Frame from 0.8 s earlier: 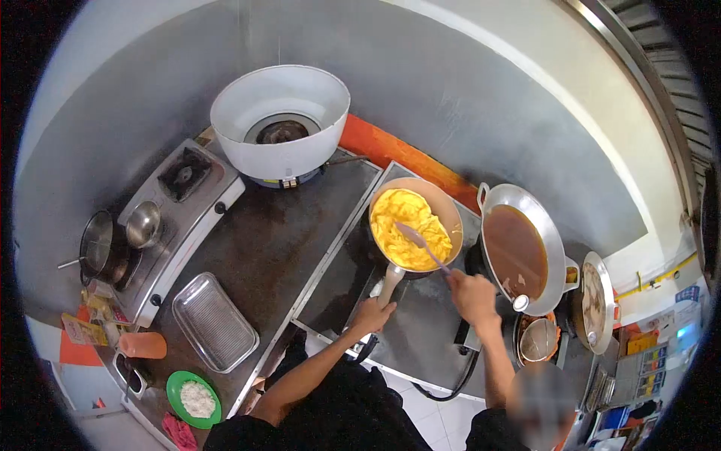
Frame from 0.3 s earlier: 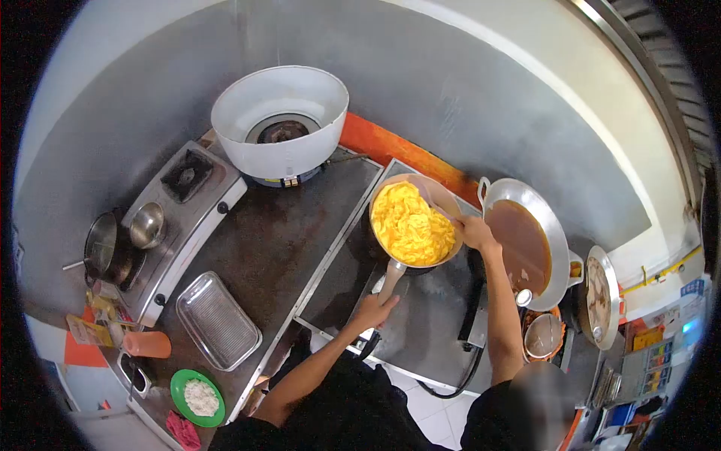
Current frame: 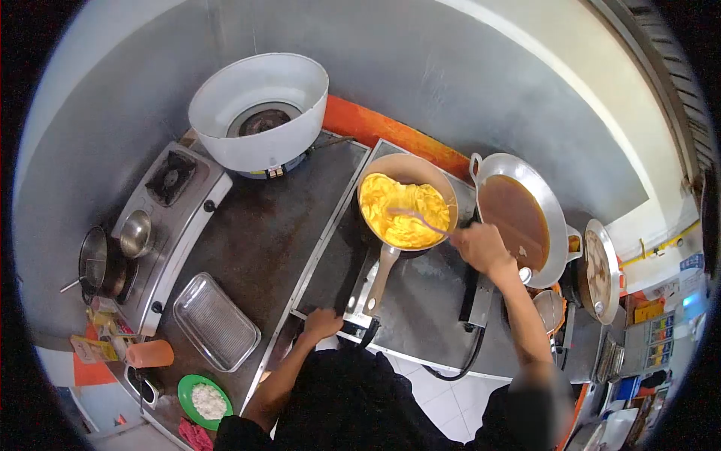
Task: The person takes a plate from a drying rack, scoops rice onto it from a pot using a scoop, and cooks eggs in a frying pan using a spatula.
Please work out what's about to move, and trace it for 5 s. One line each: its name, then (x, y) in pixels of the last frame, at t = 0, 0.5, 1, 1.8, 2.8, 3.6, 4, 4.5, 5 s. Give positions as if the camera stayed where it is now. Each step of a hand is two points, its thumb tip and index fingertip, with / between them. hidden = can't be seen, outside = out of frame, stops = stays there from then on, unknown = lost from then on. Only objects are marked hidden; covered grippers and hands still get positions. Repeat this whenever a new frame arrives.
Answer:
mauve spatula: (421, 220) (459, 225) (449, 242) (419, 213) (386, 200) (426, 211) (420, 164) (401, 198) (403, 228)
left hand: (349, 319)/(337, 323) (361, 332)/(350, 341) (360, 332)/(345, 339) (379, 290)/(377, 299) (386, 291)/(380, 301) (387, 290)/(379, 301) (387, 290)/(378, 302) (387, 290)/(380, 301) (386, 288)/(382, 298)
right hand: (452, 240)/(457, 240) (489, 240)/(490, 237) (474, 252)/(475, 256) (443, 229)/(446, 233) (427, 195)/(419, 194) (473, 213)/(461, 210) (450, 163)/(451, 164) (436, 193)/(437, 191) (441, 238)/(437, 233)

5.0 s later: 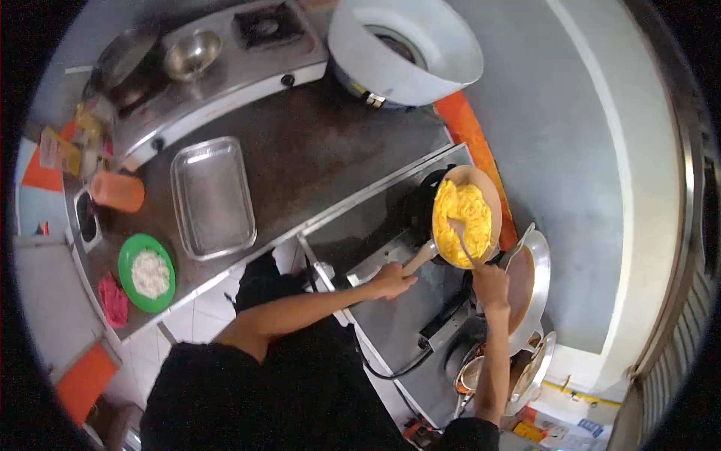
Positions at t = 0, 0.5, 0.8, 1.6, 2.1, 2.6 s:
mauve spatula: (463, 242) (465, 217) (466, 232) (473, 259) (476, 273) (481, 264)
left hand: (414, 279)/(404, 284) (415, 278)/(402, 284) (395, 321)/(398, 303) (439, 396)/(436, 405) (444, 396)/(443, 404) (442, 415)/(428, 406)
right hand: (487, 273)/(484, 266) (477, 250)/(478, 243) (480, 259)/(482, 263) (500, 294)/(502, 288) (477, 284)/(479, 278) (498, 292)/(501, 289)

